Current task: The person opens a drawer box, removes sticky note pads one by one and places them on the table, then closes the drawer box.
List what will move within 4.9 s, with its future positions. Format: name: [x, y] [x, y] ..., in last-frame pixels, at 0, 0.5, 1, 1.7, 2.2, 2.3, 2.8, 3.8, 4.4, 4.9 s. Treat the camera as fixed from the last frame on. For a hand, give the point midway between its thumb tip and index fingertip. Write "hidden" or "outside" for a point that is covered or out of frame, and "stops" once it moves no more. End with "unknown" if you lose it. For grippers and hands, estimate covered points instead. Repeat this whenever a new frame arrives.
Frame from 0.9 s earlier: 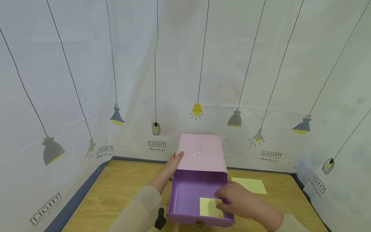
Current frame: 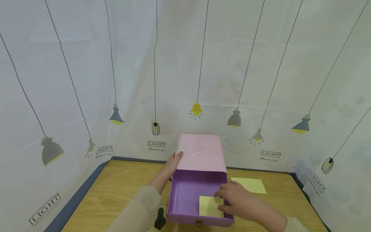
yellow sticky note pad: [211, 206] [211, 208] [213, 209] [225, 192] [235, 192] [237, 192] [244, 195] [257, 217] stops
right hand: [216, 199] [218, 202] [218, 203] [232, 185] [242, 185] [243, 185] [249, 189] [258, 208] [256, 216] [253, 219]

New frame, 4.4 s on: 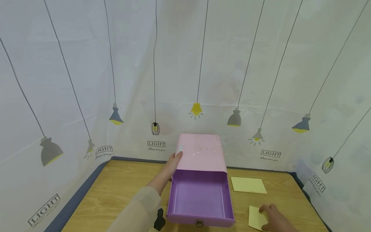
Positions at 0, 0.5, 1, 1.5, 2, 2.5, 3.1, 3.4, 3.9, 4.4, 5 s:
yellow sticky note pad: [259, 218] [257, 217] [257, 216] [262, 213] [277, 209] [280, 202] [279, 195] [278, 192] [275, 188] [272, 185] [271, 185]
right hand: [257, 216] [253, 219] [249, 217] [254, 213] [270, 211] [273, 203] [273, 197] [271, 194] [268, 192] [265, 189] [264, 189]

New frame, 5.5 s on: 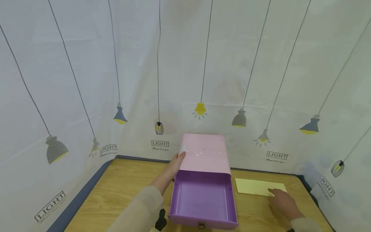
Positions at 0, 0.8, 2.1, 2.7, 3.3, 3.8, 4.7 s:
purple plastic drawer: [203, 200] [203, 200] [203, 200] [203, 195] [203, 182] [203, 178] [203, 173]
right hand: [264, 190] [250, 190] [234, 219] [232, 218] [231, 198] [228, 183] [230, 175]

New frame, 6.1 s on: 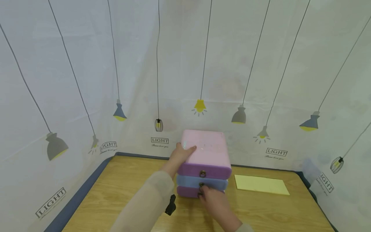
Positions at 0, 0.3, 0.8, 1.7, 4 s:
blue plastic drawer: [202, 183] [202, 182] [202, 186] [202, 191] hidden
right hand: [200, 190] [201, 189] [201, 197] [199, 208] unknown

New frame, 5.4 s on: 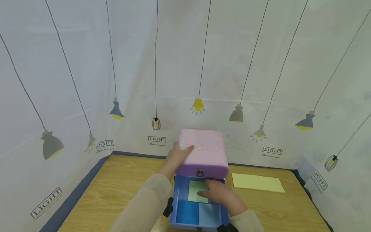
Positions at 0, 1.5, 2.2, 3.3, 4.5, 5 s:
green sticky note pad: [198, 191] [198, 196] [221, 191] [246, 204] [245, 199] [245, 197]
right hand: [200, 184] [204, 197] [226, 188] [250, 196] [240, 198] [240, 195]

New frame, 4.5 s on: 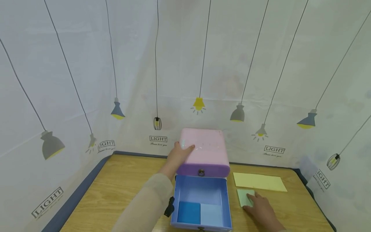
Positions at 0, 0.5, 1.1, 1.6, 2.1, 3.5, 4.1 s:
right hand: [242, 197] [242, 195] [241, 194] [241, 194] [241, 191] [212, 194] [196, 204]

